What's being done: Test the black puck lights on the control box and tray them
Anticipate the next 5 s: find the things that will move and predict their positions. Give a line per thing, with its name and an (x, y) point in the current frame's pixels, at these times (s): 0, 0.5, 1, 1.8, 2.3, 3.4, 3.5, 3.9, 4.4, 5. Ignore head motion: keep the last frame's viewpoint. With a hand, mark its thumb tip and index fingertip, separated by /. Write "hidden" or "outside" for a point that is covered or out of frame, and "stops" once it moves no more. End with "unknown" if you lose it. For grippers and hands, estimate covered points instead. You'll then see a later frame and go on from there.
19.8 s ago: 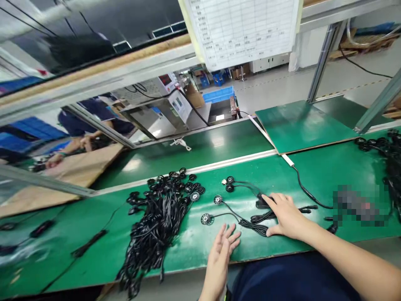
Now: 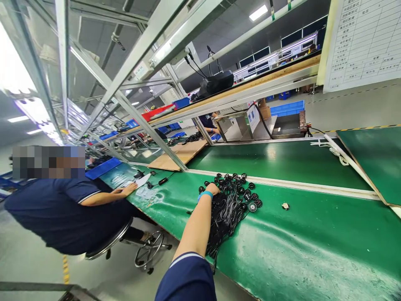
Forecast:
bunch of black puck lights with cables: hidden (199, 199) (226, 224) (311, 268) (341, 279) hidden hidden hidden hidden hidden
black puck light with cable: hidden hidden hidden hidden (287, 237) (283, 213) stops
black puck light with cable: hidden hidden hidden hidden hidden (281, 240) (281, 240) (277, 239) (281, 222) (275, 217)

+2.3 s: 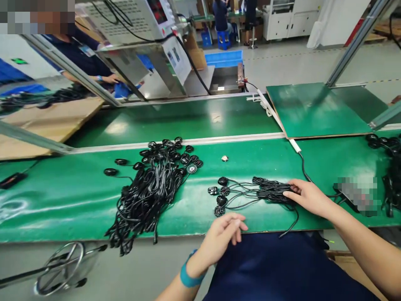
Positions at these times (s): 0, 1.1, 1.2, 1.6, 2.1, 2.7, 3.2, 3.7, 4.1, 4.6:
black puck light with cable: (222, 181) (220, 164) stops
black puck light with cable: hidden (218, 185) (218, 185) (215, 186) (216, 171) (213, 169) stops
left hand: (238, 217)/(242, 217) (220, 168)/(216, 162) (221, 169)/(217, 163) (215, 189)/(211, 181) (220, 183)/(217, 177) (221, 174)/(214, 173) (225, 216)/(216, 211) (221, 218)/(220, 215) (221, 217)/(219, 219) (221, 216)/(217, 221)
right hand: (284, 192)/(286, 189) (275, 173)/(272, 173) (274, 171)/(271, 170) (278, 201)/(277, 190) (278, 188)/(272, 184) (265, 176)/(263, 172) (267, 190)/(268, 188) (283, 215)/(279, 216) (276, 211)/(274, 204) (272, 216)/(279, 217)

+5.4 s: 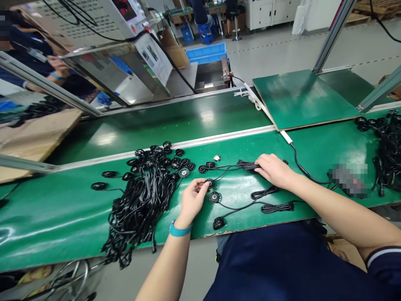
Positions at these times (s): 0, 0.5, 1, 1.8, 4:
black puck light with cable: (202, 169) (203, 168) (208, 175) (206, 175) (205, 179)
black puck light with cable: (209, 183) (210, 192) stops
left hand: (209, 183)/(207, 182) (203, 173)/(200, 168) (209, 179)/(207, 171) (210, 179)/(206, 176) (208, 172)/(205, 177)
right hand: (256, 170)/(256, 168) (257, 165)/(254, 160) (260, 179)/(263, 182) (258, 163)/(258, 162) (306, 102)/(308, 98)

